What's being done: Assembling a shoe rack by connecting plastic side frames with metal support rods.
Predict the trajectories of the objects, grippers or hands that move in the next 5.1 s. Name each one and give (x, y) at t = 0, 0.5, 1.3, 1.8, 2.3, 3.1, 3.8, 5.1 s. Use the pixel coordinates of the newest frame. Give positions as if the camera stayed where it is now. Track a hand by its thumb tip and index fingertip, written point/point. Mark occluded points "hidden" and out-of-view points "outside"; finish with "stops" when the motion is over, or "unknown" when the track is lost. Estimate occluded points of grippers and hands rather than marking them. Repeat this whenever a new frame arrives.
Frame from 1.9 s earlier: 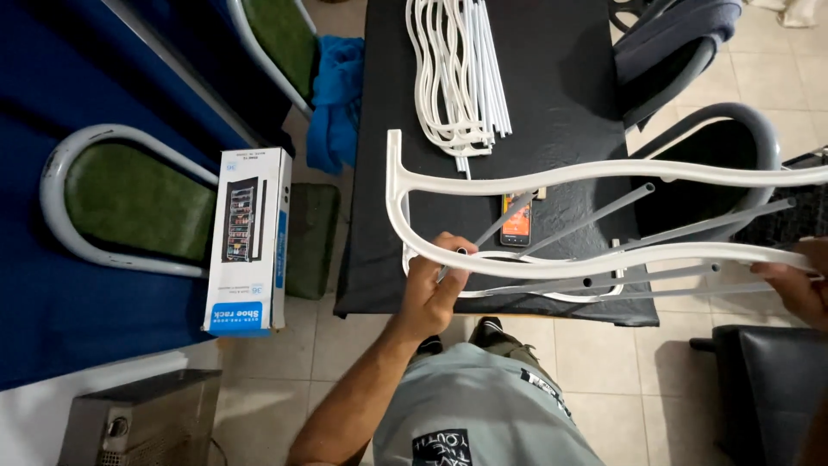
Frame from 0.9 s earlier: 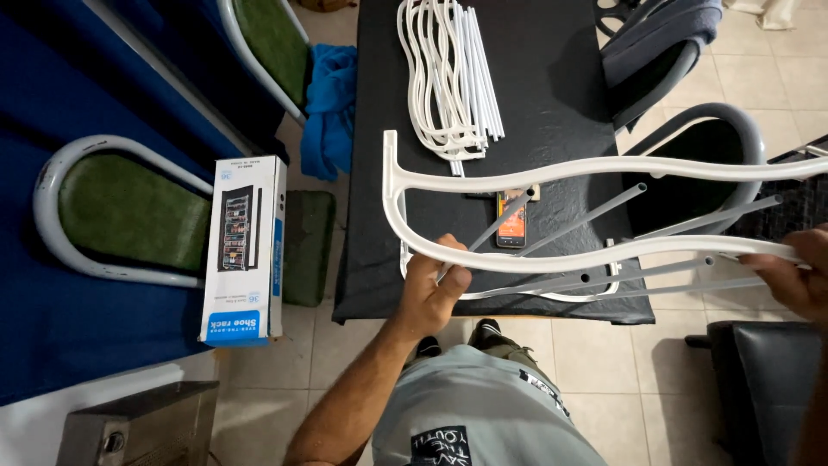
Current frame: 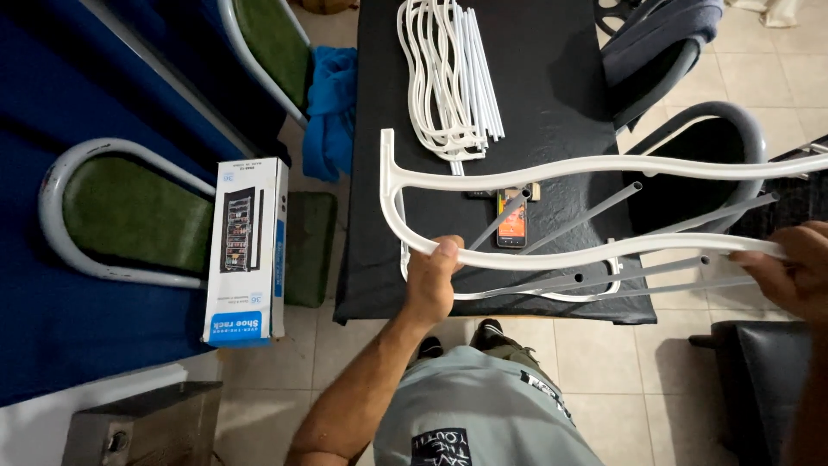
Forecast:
white shoe rack section with wavy side frames and rods: (585, 228) (592, 227) (600, 229) (596, 227) (602, 233) (606, 231) (607, 231) (600, 232)
left hand: (453, 245)/(440, 273) (486, 219)/(508, 199) (539, 198)/(534, 205) (538, 166)/(546, 189) (435, 218)/(450, 204) (584, 279)/(596, 278) (581, 270)/(597, 267) (668, 193)/(673, 200)
right hand: (737, 253)/(776, 258) (731, 260)/(787, 272) (725, 263)/(782, 280) (717, 260)/(761, 272) (723, 267)/(777, 281) (730, 265)/(796, 285) (731, 272)/(797, 291) (720, 270)/(783, 289)

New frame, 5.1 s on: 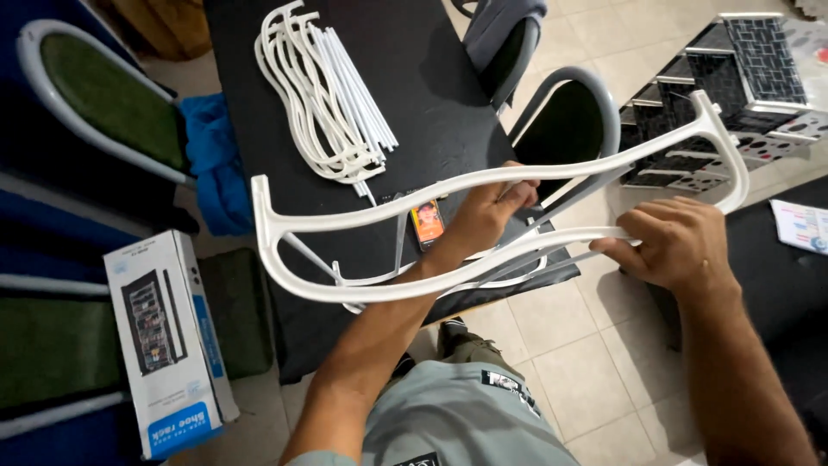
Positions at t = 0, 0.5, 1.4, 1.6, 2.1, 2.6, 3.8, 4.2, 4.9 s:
white shoe rack section with wavy side frames and rods: (485, 233) (482, 232) (481, 241) (477, 240) (477, 237) (508, 229) (520, 227) (518, 228) (496, 230)
left hand: (527, 184)/(535, 187) (529, 176)/(519, 191) (533, 183)/(535, 190) (527, 189)/(533, 191) (513, 194)/(521, 187) (559, 301)/(550, 262) (585, 252)/(588, 250) (654, 170)/(663, 156) (631, 176)/(638, 179)
right hand: (590, 239)/(642, 240) (587, 237)/(638, 237) (528, 188)/(515, 171) (527, 188)/(515, 172) (544, 190)/(538, 153) (622, 243)/(628, 231) (624, 241)/(617, 238) (660, 177)/(647, 156) (651, 158)/(641, 162)

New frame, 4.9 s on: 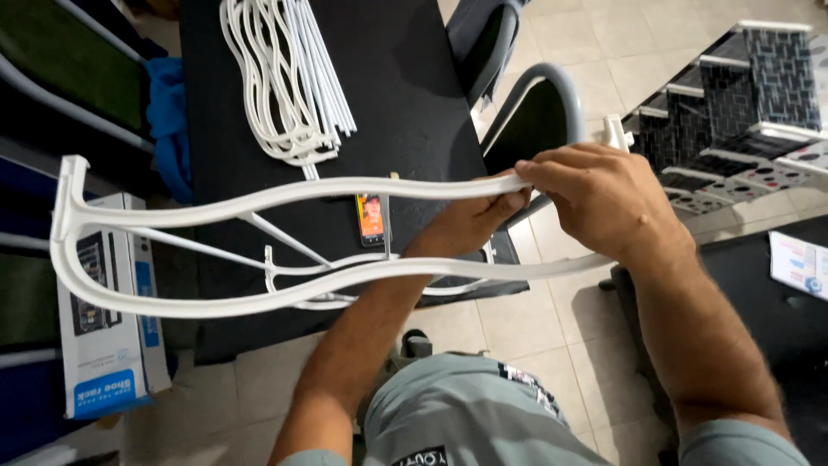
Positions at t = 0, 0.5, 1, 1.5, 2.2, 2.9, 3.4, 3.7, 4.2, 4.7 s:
white shoe rack section with wavy side frames and rods: (362, 241) (370, 244) (393, 236) (392, 238) (389, 243) (380, 235) (364, 249) (353, 262) (342, 258) (375, 246)
left hand: (522, 197)/(535, 201) (440, 313)/(448, 300) (587, 274)/(597, 266) (592, 276)/(603, 270) (580, 267)/(592, 257) (510, 333)/(519, 293) (340, 293)/(352, 281) (370, 235)/(369, 218) (369, 225)/(358, 196) (316, 326)/(322, 315)
right hand: (540, 179)/(527, 182) (628, 238)/(626, 211) (604, 261)/(598, 248) (606, 266)/(601, 254) (583, 281)/(591, 249) (507, 244)/(495, 153) (511, 235)/(513, 169) (503, 235)/(513, 174) (494, 238)/(505, 178) (508, 234)/(515, 175)

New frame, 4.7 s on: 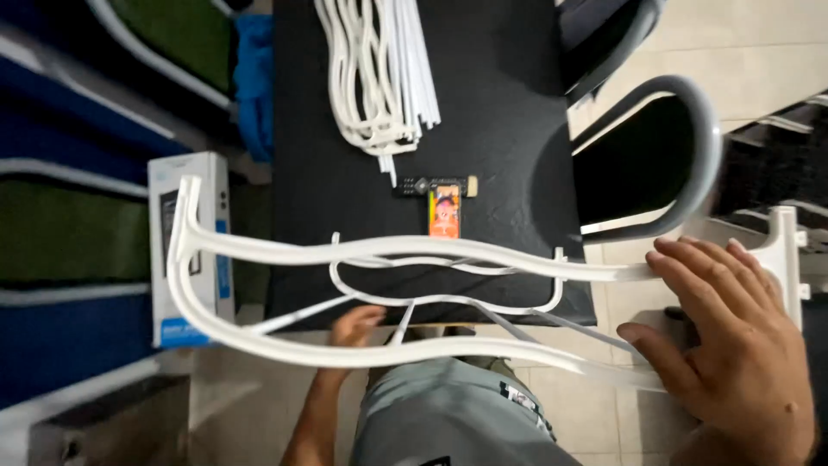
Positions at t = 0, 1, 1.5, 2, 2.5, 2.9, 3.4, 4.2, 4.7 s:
white shoe rack section with wavy side frames and rods: (466, 300) (421, 278) (430, 286) (423, 291) (438, 274) (462, 281) (491, 170) (471, 310) (429, 380)
left hand: (374, 321)/(380, 309) (435, 216)/(430, 173) (427, 186)/(428, 162) (429, 213)/(442, 197) (388, 254)/(396, 242) (364, 302)/(367, 306) (328, 295)/(350, 267) (150, 295)/(212, 241) (49, 382)/(158, 301)
right hand: (628, 329)/(652, 260) (613, 326)/(642, 266) (638, 346)/(672, 273) (641, 332)/(671, 263) (646, 292)/(656, 236) (646, 294)/(653, 271) (741, 216)/(737, 208) (757, 241)/(670, 221) outside/(759, 269)

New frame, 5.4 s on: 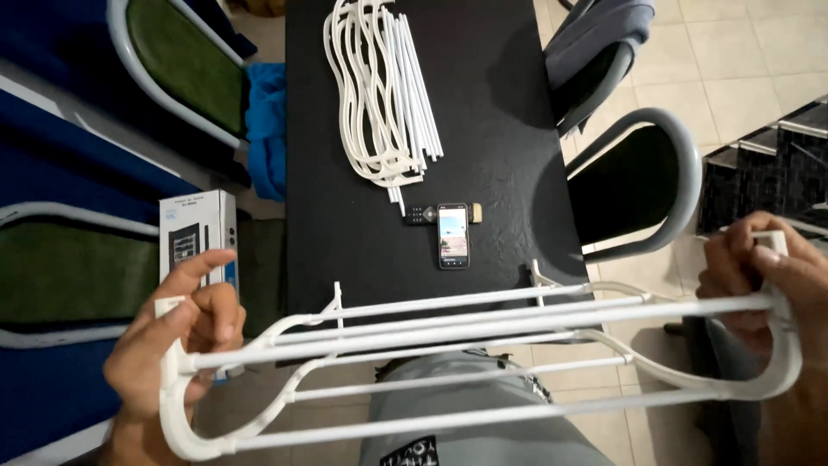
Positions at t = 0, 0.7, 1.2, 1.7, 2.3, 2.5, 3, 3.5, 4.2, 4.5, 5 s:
white shoe rack section with wavy side frames and rods: (459, 349) (456, 323) (462, 311) (456, 297) (455, 310) (446, 289) (460, 194) (453, 225) (436, 203) (454, 204) (434, 205)
left hand: (181, 309)/(231, 252) (188, 397)/(234, 373) (217, 392)/(289, 365) (251, 307)/(260, 268) (199, 321)/(253, 275) (206, 291)/(243, 260) (258, 246)/(284, 255) (238, 272)/(283, 266) (228, 359)/(257, 336) (233, 360)/(281, 351) (285, 390)/(315, 390)
right hand: (762, 252)/(739, 252) (739, 310)/(761, 299) (749, 340)/(662, 342) (642, 241)/(637, 220) (739, 273)/(667, 247) (705, 240)/(668, 241) (692, 173)/(654, 177) (707, 220)/(635, 209) (654, 287)/(631, 263) (680, 291)/(652, 308) (623, 336)/(604, 341)

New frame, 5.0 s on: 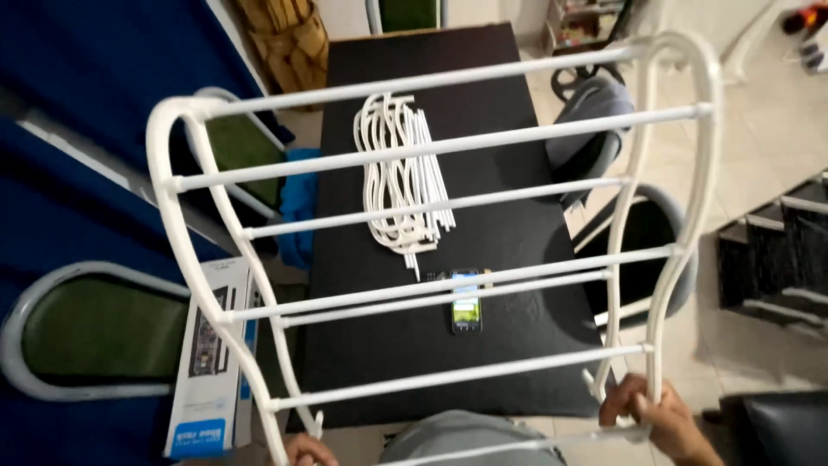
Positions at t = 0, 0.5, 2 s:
white shoe rack section with wavy side frames and rods: (450, 265) (450, 256) (466, 288)
left hand: (300, 443)/(329, 448) (309, 412)/(324, 418) (147, 411)/(180, 375)
right hand: (636, 396)/(619, 403) (652, 376)/(644, 384) outside

